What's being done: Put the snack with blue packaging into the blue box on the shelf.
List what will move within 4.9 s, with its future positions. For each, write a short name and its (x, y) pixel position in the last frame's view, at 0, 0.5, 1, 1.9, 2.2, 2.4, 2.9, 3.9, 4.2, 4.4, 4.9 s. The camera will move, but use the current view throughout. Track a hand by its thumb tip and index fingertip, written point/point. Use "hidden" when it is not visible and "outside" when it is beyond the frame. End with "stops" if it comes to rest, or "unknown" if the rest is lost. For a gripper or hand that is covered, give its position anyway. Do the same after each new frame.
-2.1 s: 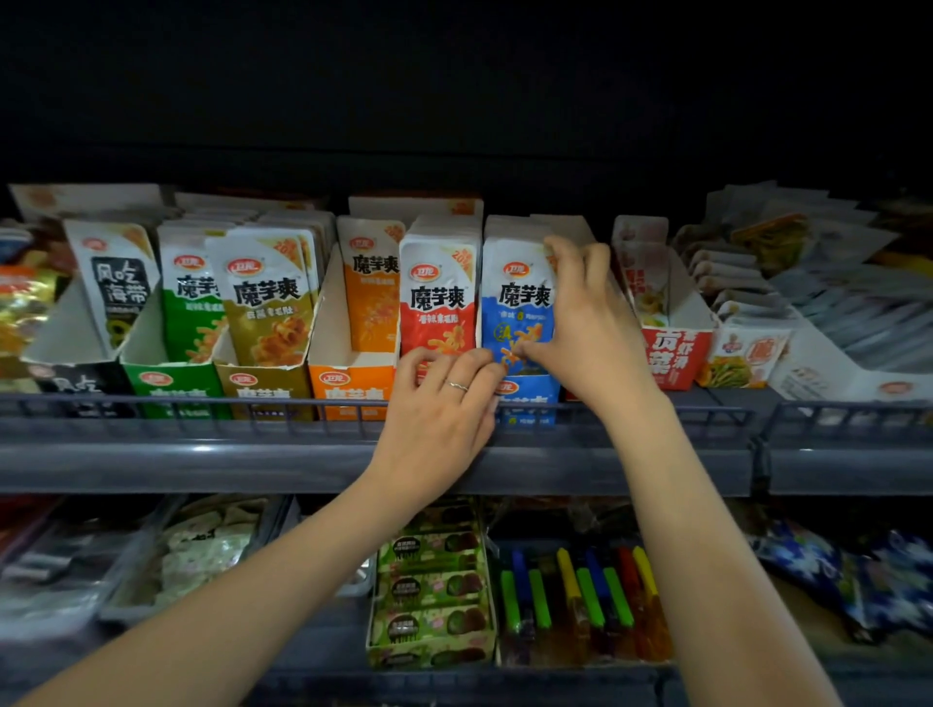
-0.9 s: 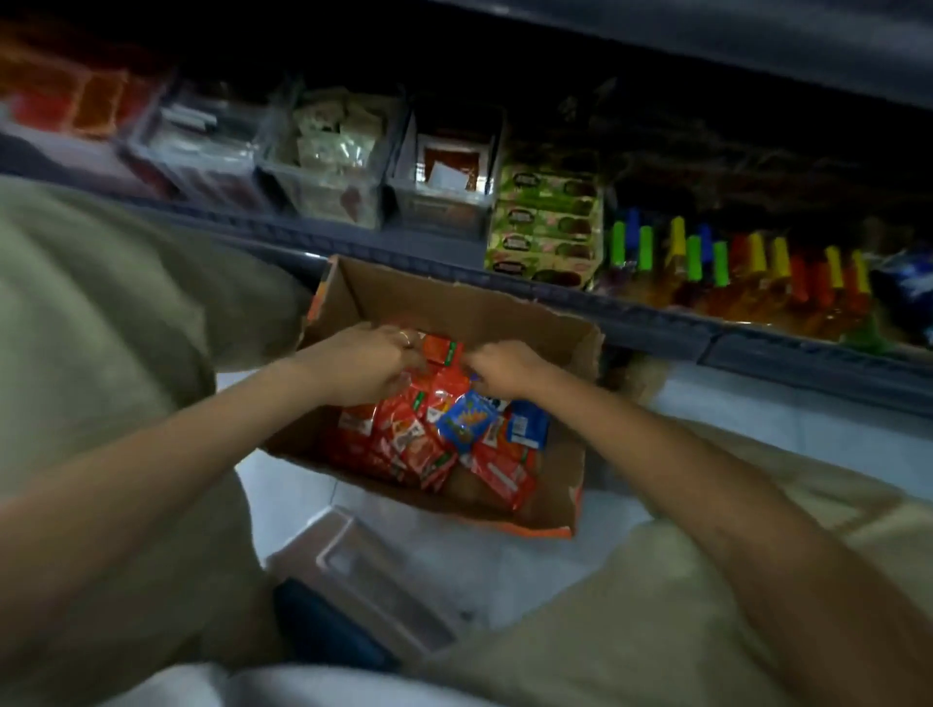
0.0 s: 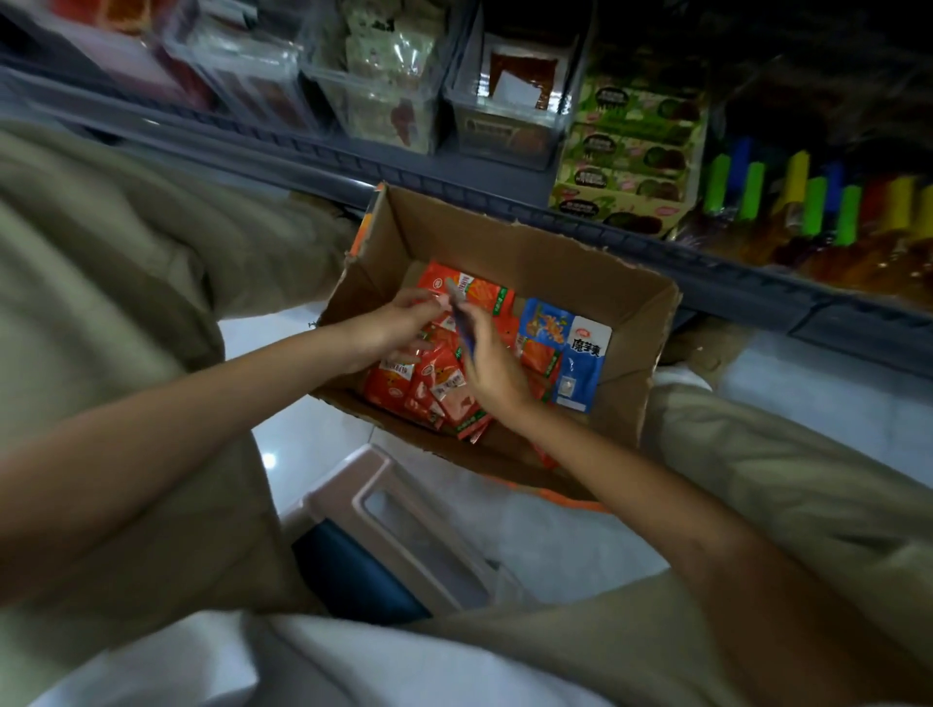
blue konjac snack packet: (462, 324) (409, 322) (421, 323) (361, 212) (342, 216) (387, 344) (401, 337) (375, 42) hidden hidden hidden
blue konjac snack packet: (582, 363) (582, 363) (590, 346) (398, 253) (384, 260) (395, 257) (406, 244) (469, 85) outside outside hidden
blue konjac snack packet: (544, 322) (544, 322) (544, 322) (544, 322) (544, 322) (558, 312) (558, 294) (308, 214) (362, 84) hidden hidden
left hand: (449, 298)/(442, 298) (413, 304)/(408, 277) (423, 303)/(422, 268) (396, 244)/(399, 234) (380, 250)/(373, 231) (387, 250)/(383, 229) (403, 242)/(402, 217) (431, 188)/(413, 102) (465, 133)/outside outside unknown
right hand: (458, 341)/(461, 298) (518, 376)/(533, 335) (562, 375)/(565, 363) (397, 267)/(415, 248) (486, 319)/(518, 294) (529, 343)/(549, 316) (537, 300)/(534, 300) (505, 288)/(418, 238) (482, 98)/outside outside unknown

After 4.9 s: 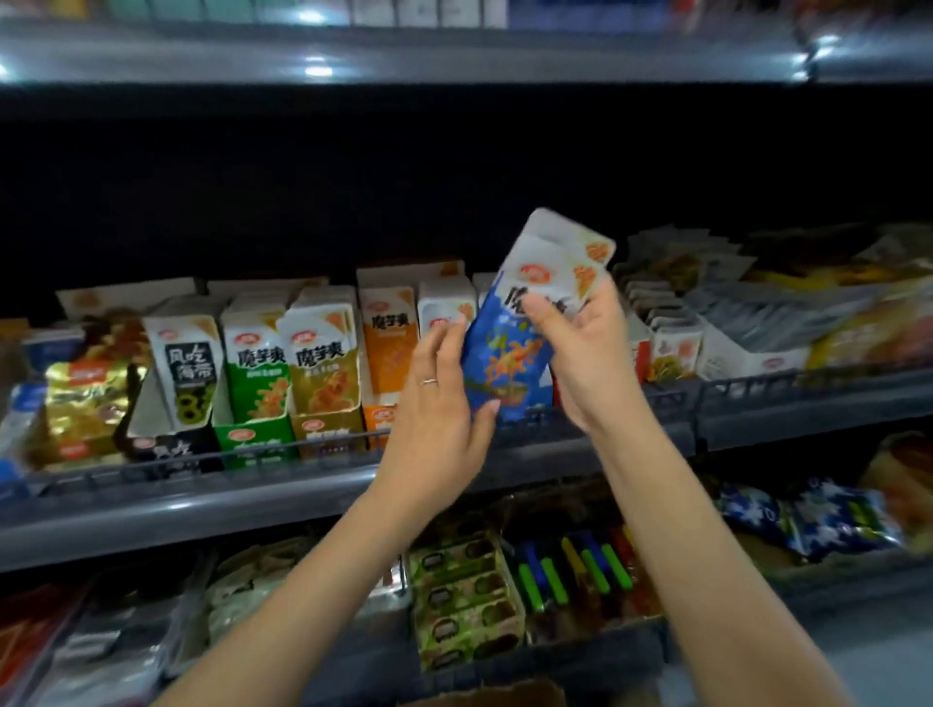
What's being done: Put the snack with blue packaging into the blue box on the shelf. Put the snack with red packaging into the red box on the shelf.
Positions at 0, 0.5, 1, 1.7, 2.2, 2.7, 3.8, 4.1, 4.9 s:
blue konjac snack packet: (569, 233) (596, 227) (552, 246) hidden hidden hidden hidden hidden hidden
blue konjac snack packet: (522, 328) (549, 305) (534, 315) (513, 340) stops
left hand: (501, 393)/(462, 310) (512, 401)/(499, 387) (509, 405)/(498, 394) (509, 408)/(498, 392) (510, 406)/(504, 386) (512, 405)/(504, 385) (511, 406)/(501, 383) (508, 449)/(514, 398) outside
right hand: (523, 296)/(544, 261) (564, 267)/(574, 250) (535, 301)/(545, 267) (519, 356)/(513, 291) (507, 375)/(512, 291) (552, 334)/(544, 280) (591, 376)/(553, 380) (602, 434)/(565, 422) outside

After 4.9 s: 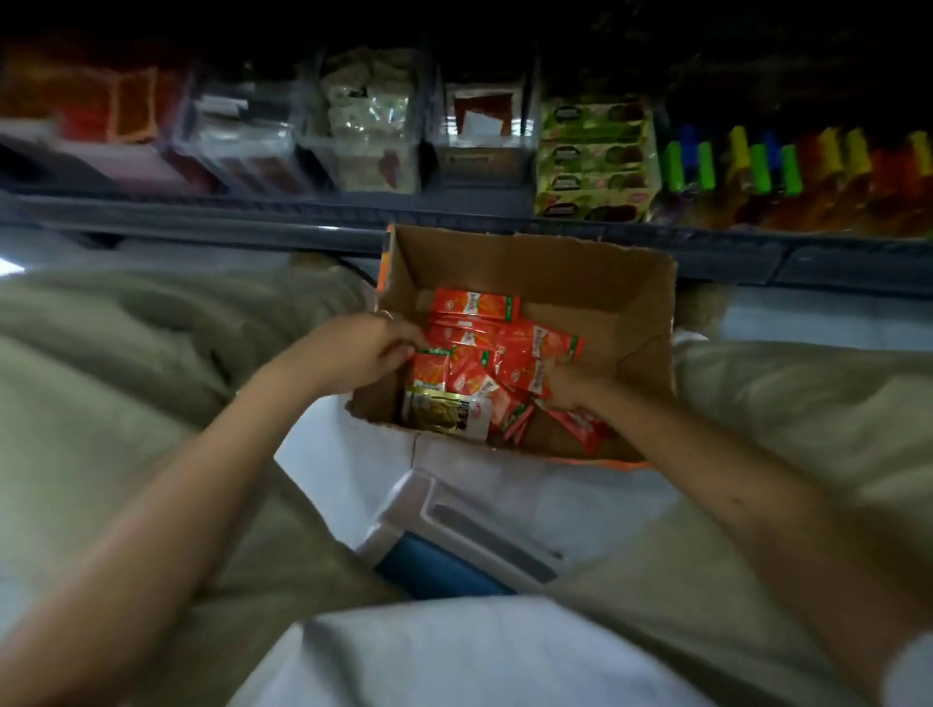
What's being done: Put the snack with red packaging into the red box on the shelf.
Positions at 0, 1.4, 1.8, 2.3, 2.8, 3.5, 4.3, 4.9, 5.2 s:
olive-gold konjac snack packet: (448, 414) (427, 207) outside hidden outside outside hidden hidden hidden
left hand: (412, 342)/(431, 337) (419, 243)/(415, 204) outside outside outside outside (385, 316)/(397, 321) (359, 335)/(378, 331) (375, 346)/(396, 344)
right hand: (536, 401)/(541, 352) (474, 157)/(458, 171) outside unknown

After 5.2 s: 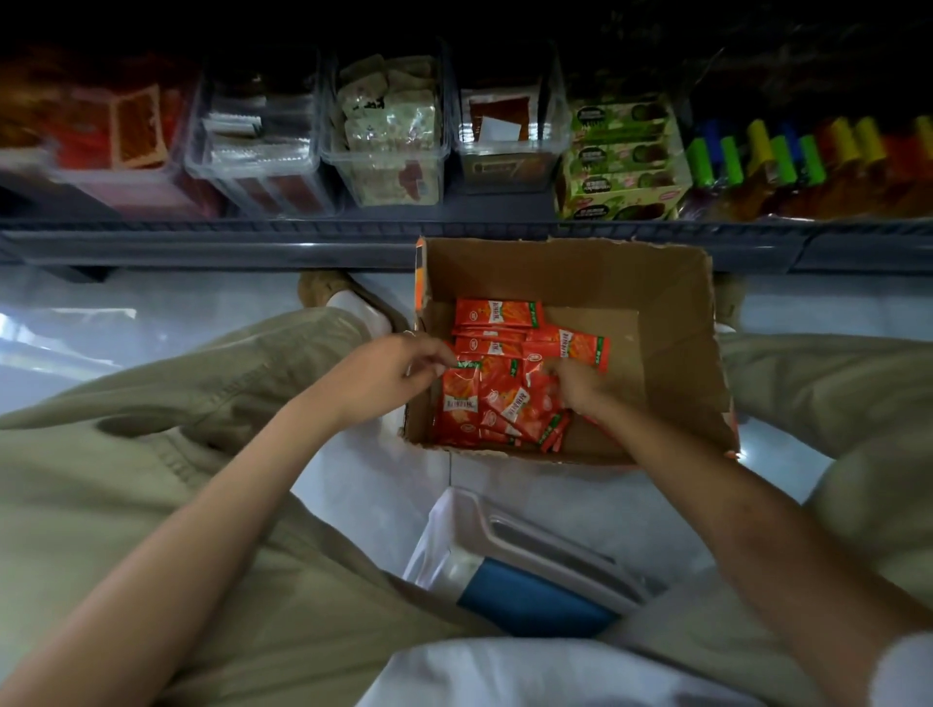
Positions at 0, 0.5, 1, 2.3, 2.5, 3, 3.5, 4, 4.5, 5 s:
red spicy snack packet: (554, 401) (449, 298) (407, 299) outside outside hidden hidden hidden outside outside
red spicy snack packet: (516, 407) (516, 407) (515, 404) (686, 112) (726, 83) hidden hidden outside outside outside
left hand: (438, 366)/(456, 361) (456, 345)/(439, 300) (408, 329)/(396, 308) (666, 157)/(654, 100) (687, 128)/(697, 52) outside outside outside outside outside
right hand: (553, 382)/(545, 375) (464, 263)/(462, 272) (529, 420)/(535, 395) (649, 172)/(678, 108) (700, 145)/outside unknown

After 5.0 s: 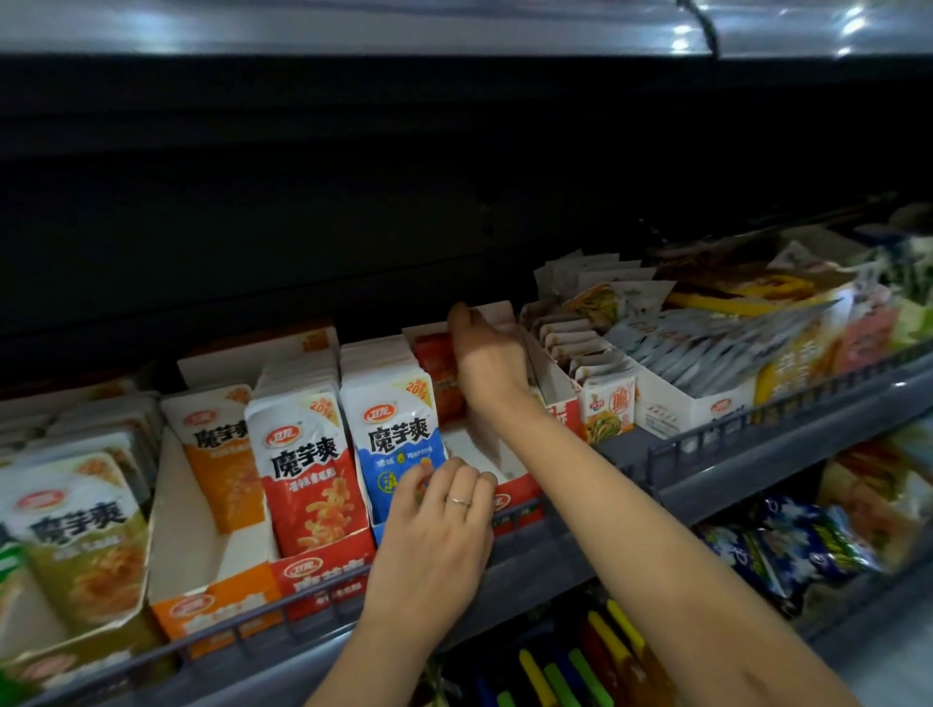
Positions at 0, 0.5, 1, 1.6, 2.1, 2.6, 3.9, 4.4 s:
red spicy snack packet: (436, 347) (432, 337) (430, 337) (393, 374) hidden hidden hidden hidden
left hand: (480, 509)/(474, 488) (477, 506)/(470, 490) (478, 502)/(469, 477) outside/(469, 676) outside outside outside outside
right hand: (468, 329)/(458, 302) (453, 407)/(443, 383) (464, 403)/(437, 364) (522, 586)/(494, 590) outside outside outside outside

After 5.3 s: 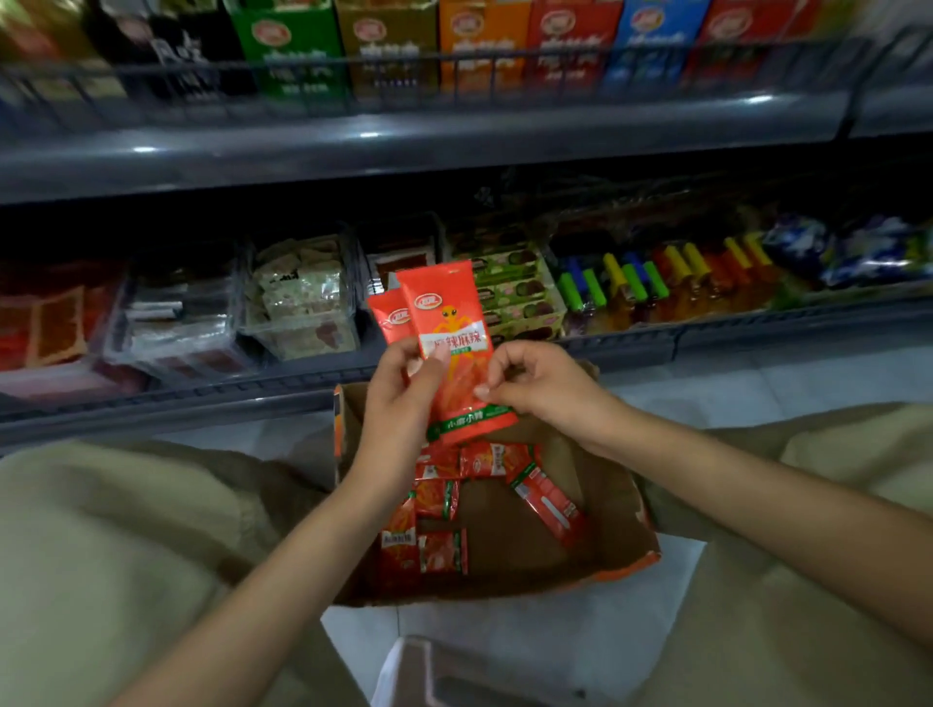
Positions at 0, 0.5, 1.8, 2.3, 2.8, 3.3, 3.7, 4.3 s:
red spicy snack packet: (394, 318) (500, 231) hidden hidden hidden hidden hidden hidden
red spicy snack packet: (455, 350) (502, 332) outside outside outside outside outside outside
left hand: (449, 347)/(446, 339) (514, 350)/(455, 253) (826, 41)/outside (725, 49)/outside (709, 57)/outside (707, 61)/outside stops
right hand: (477, 396)/(493, 390) (508, 270)/(498, 251) outside outside outside outside outside outside

